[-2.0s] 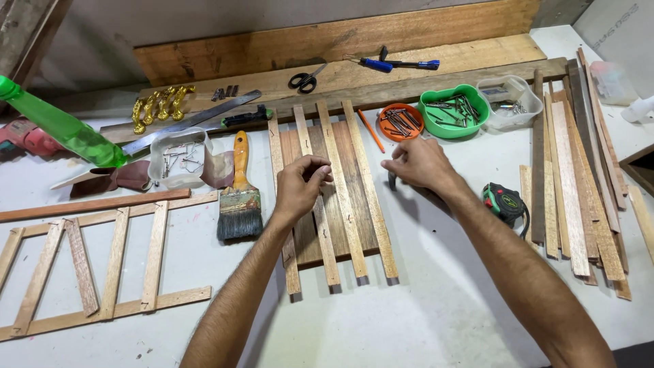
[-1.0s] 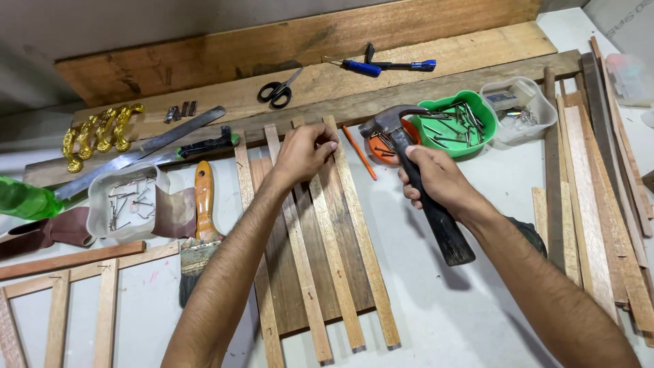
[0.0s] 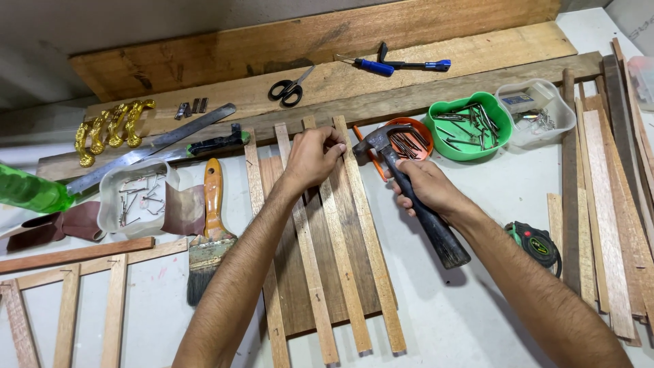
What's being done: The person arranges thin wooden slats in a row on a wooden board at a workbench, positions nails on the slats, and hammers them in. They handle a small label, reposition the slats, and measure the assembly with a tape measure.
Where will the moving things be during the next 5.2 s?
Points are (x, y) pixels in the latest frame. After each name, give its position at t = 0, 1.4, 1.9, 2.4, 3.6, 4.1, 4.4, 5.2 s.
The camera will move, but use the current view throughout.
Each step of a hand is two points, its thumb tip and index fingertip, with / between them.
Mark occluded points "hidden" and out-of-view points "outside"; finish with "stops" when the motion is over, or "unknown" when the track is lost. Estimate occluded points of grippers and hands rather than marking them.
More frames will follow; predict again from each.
claw hammer with black handle: (414, 196) (411, 173) (405, 174) (403, 185) (404, 186) (461, 200) (452, 224) (467, 249)
green and black tape measure: (533, 244) (533, 244) (533, 244) (533, 244) (533, 244) (533, 244) (533, 244) (519, 234)
left hand: (342, 146)/(340, 146) (347, 150)/(344, 148) (348, 151)/(344, 149) (348, 151)/(343, 146) (348, 152)/(343, 146) (346, 153)/(337, 143) (354, 180)/(333, 145) (469, 223)/(455, 201)
right hand: (399, 163)/(388, 180) (388, 155)/(391, 156) (383, 158)/(388, 158) (380, 158)/(384, 165) (379, 158)/(381, 156) (439, 195)/(444, 191) (440, 231)/(450, 214) (500, 254)/(521, 210)

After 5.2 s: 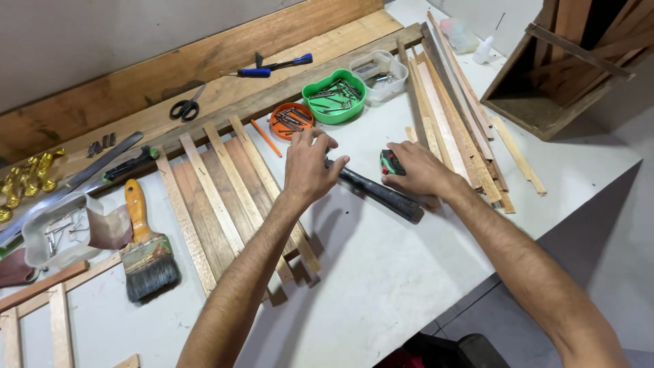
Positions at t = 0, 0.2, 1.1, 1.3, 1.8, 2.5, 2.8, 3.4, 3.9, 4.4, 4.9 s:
green and black tape measure: (393, 164) (373, 144) (212, 176) (282, 154) (315, 153) (310, 154) (308, 154) (309, 153) (310, 155) (292, 162) (255, 188)
left hand: (345, 160)/(331, 148) (333, 151)/(330, 141) (172, 191)/(168, 197) (210, 195)/(211, 197) (254, 186)/(249, 187) (261, 197)/(247, 191) (268, 196)/(247, 191) (258, 191)/(248, 192) (254, 197)/(251, 191) (227, 197)/(226, 193) (198, 223)/(196, 219)
right hand: (385, 182)/(389, 146) (362, 156)/(367, 131) (205, 189)/(184, 176) (282, 158)/(277, 158) (315, 157)/(310, 154) (307, 160)/(304, 156) (304, 161)/(302, 157) (305, 160)/(303, 158) (306, 161)/(304, 158) (290, 168)/(286, 164) (252, 193)/(254, 188)

